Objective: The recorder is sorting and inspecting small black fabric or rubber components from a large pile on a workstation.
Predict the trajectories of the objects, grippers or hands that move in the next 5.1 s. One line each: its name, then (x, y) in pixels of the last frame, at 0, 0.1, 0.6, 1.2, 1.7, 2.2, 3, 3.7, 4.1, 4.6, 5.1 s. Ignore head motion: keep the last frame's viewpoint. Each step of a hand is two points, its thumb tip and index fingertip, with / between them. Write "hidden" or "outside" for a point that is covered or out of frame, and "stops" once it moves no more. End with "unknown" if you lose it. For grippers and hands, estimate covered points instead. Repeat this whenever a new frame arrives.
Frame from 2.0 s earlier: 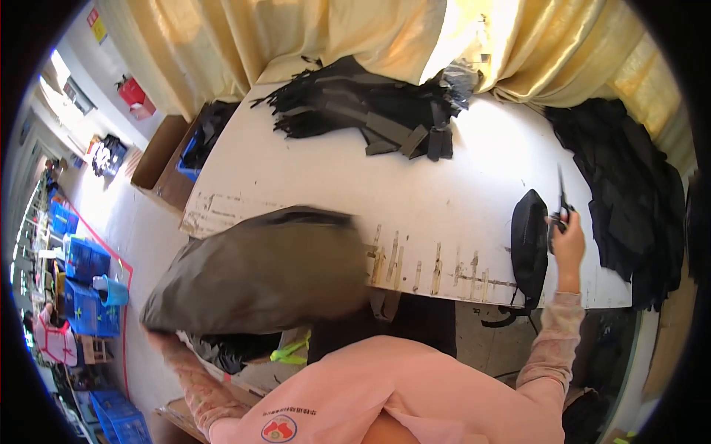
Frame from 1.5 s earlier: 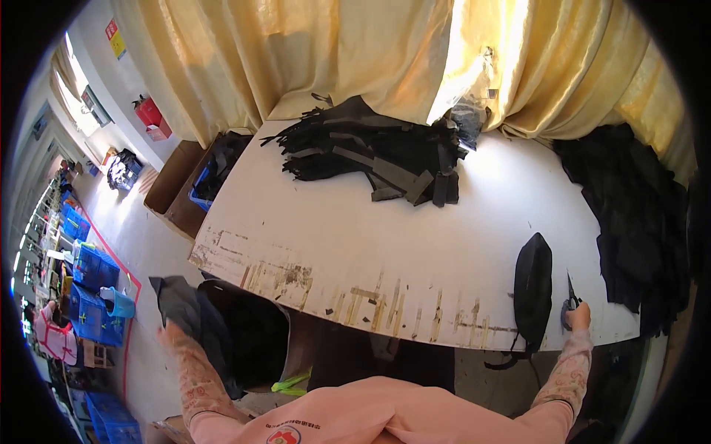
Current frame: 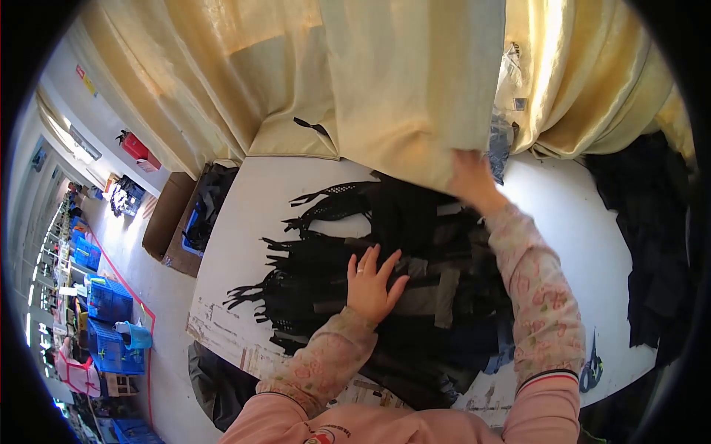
pile of black and olive mesh straps: (389, 289) (386, 291) (398, 301) (398, 301) (398, 301) (398, 301) (392, 287) (398, 253) stops
pale yellow curtain: (405, 89) (413, 83) (392, 184) stops
black and olive mesh strap: (315, 130) (315, 130) (315, 130) (315, 130) (390, 136) (426, 217) (492, 293) stops
black and olive mesh strap: hidden hidden hidden hidden hidden hidden (403, 388) (402, 381) (398, 374) (426, 400) (425, 408)
black and olive mesh strap: hidden hidden hidden hidden hidden hidden (413, 383) (397, 363) stops
left hand: (407, 280)/(398, 253) (405, 296)/(398, 268) (392, 291)/(389, 261) (436, 252)/(432, 218) (443, 254)/(443, 220) (426, 245)/(425, 219) (383, 388)/(404, 358) (402, 420)/(405, 395) (443, 403)/(449, 390) (448, 395)/(444, 388) (438, 399)/(439, 392)
right hand: (454, 174)/(458, 148) (472, 133)/(487, 104) (447, 166)/(454, 154) (427, 168)/(431, 150) (435, 166)/(436, 165) (472, 225)/(467, 216) (465, 358)/(471, 326) (441, 384)/(454, 374) (454, 400)/(461, 396) (456, 395)/(465, 385) (452, 403)/(458, 390)

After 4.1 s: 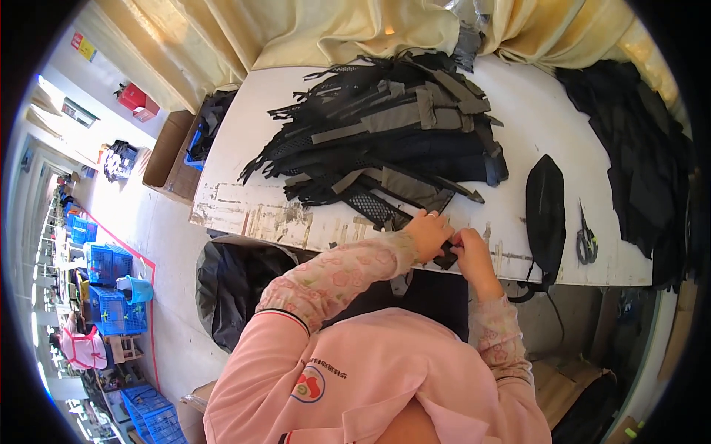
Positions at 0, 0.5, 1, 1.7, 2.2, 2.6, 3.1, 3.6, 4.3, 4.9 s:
black and olive mesh strap: (394, 220) (435, 229) (433, 238) (430, 242) (439, 240) (440, 248) (432, 233) (435, 237) (437, 259) (427, 229)
left hand: (442, 251)/(446, 236) (445, 231)/(441, 224) (436, 232)/(436, 226) (436, 236)/(434, 233) (436, 246)/(431, 241) (439, 250)/(436, 243) (421, 217)/(434, 215) (434, 249)/(436, 244) (335, 248)/(338, 239) (371, 233)/(375, 215)
right hand: (453, 249)/(459, 244) (453, 228)/(459, 210) (451, 231)/(453, 213) (450, 229)/(452, 220) (449, 227)/(450, 224) (447, 229)/(442, 236) (442, 239)/(442, 238) (469, 226)/(469, 220) (502, 247)/(508, 255) (483, 257)/(491, 262)

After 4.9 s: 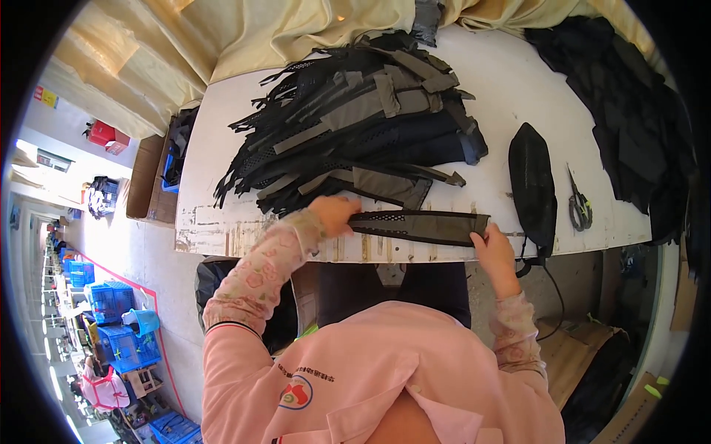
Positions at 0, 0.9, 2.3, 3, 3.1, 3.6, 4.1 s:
black and olive mesh strap: (409, 225) (403, 295) stops
black and olive mesh strap: (364, 181) (394, 197) (386, 232) (388, 237) (388, 236) (414, 230) (395, 271)
left hand: (354, 233)/(355, 214) (403, 188)/(403, 175) (392, 218)/(406, 214) (406, 222)/(405, 218) (405, 222)/(404, 220) (330, 255)/(323, 246) (312, 264)/(305, 267)
right hand: (474, 241)/(483, 245) (425, 172)/(434, 153) (421, 242)/(408, 234) (413, 228)/(423, 220) (425, 219)/(427, 215) (492, 223)/(497, 224) (482, 266)/(496, 266)

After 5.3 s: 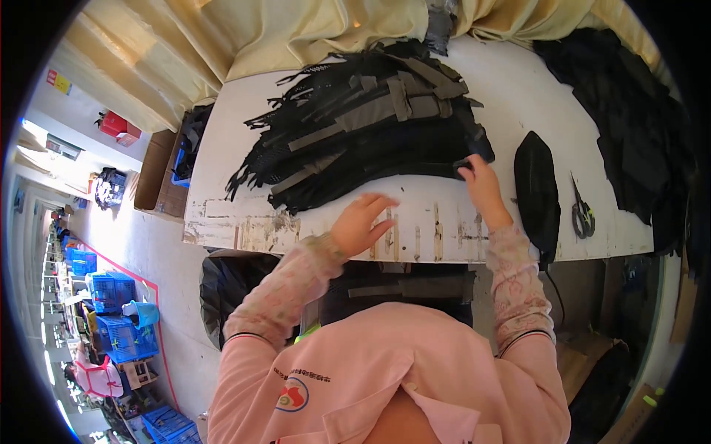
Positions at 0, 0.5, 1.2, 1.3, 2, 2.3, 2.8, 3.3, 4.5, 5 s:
black and olive mesh strap: (394, 169) (408, 224) (410, 249) (411, 249) (408, 243) (390, 247) (393, 271) (392, 288) (404, 292) (404, 292)
black and olive mesh strap: hidden (407, 184) (407, 184) (407, 184) (407, 184) (407, 184) (407, 184) (407, 184) (395, 253) (395, 254)
left hand: (392, 227)/(396, 206) (437, 218)/(437, 209) (433, 248)/(425, 244) (432, 247)/(424, 244) (422, 235)/(429, 224) (413, 223)/(409, 217) (409, 279)/(411, 268) (361, 305)/(362, 298) (415, 222)/(416, 224) (416, 232)/(413, 227)
right hand: (464, 168)/(472, 157) (459, 211)/(466, 206) (446, 213)/(451, 220) (448, 214)/(452, 222) (440, 232)/(439, 229) (429, 241)/(436, 235) (430, 249)/(436, 239) (473, 213)/(479, 202) (423, 232)/(428, 209) (422, 232)/(415, 212)

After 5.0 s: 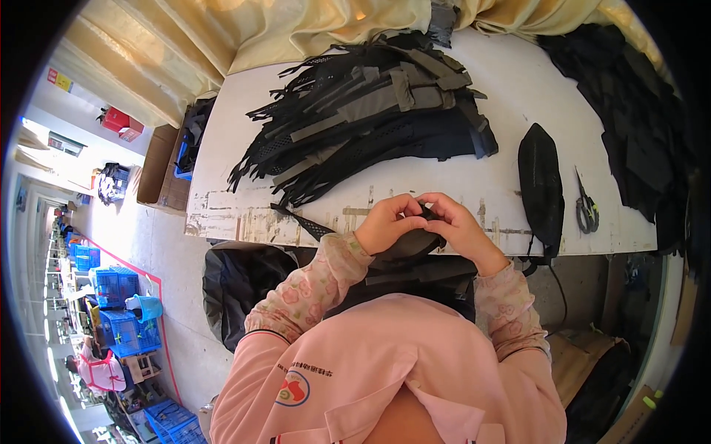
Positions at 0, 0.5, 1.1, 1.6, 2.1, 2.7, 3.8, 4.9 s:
black and olive mesh strap: (400, 244) (399, 245) (378, 249) (394, 251) (383, 251) (413, 260) (414, 276) (414, 276)
black and olive mesh strap: hidden hidden hidden hidden hidden (385, 156) (385, 216) (385, 247)
left hand: (422, 222)/(419, 217) (424, 227)/(415, 223) (432, 231)/(429, 222) (425, 204)/(429, 197) (420, 223)/(417, 216) (374, 280)/(368, 270) (451, 209)/(450, 200) (428, 226)/(422, 218)
right hand: (428, 222)/(422, 202) (437, 215)/(430, 204) (435, 207)/(439, 217) (442, 215)/(436, 208) (429, 213)/(431, 207) (485, 233)/(494, 232) (471, 197)/(466, 193) (443, 201)/(439, 211)

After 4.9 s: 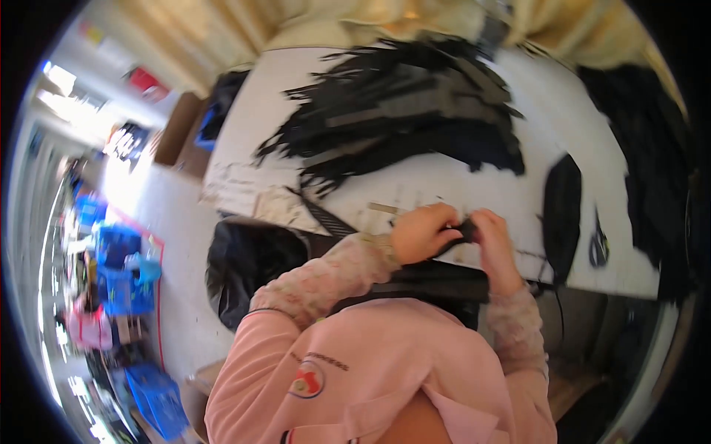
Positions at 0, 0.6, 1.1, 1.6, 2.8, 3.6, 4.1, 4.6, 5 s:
black and olive mesh strap: (411, 250) (421, 246) (422, 227) (436, 243) (452, 293) (452, 293) (452, 293) (452, 293) hidden
black and olive mesh strap: hidden hidden hidden (433, 153) (435, 225) (435, 245) (432, 247) (416, 253) (431, 271)
left hand: (457, 237)/(452, 228) (469, 224)/(474, 220) (452, 223)/(456, 219) (445, 241)/(447, 238) (468, 219)/(474, 212) (462, 245)/(455, 240) (452, 216)/(460, 213) (452, 237)/(451, 234) (404, 286)/(405, 270)
right hand: (474, 215)/(469, 224) (474, 241)/(470, 235) (485, 221)/(491, 217) (498, 227)/(502, 235) (471, 225)/(488, 213) (478, 215)/(480, 223) (465, 243)/(458, 242) (462, 240)/(470, 237) (500, 273)/(509, 270)

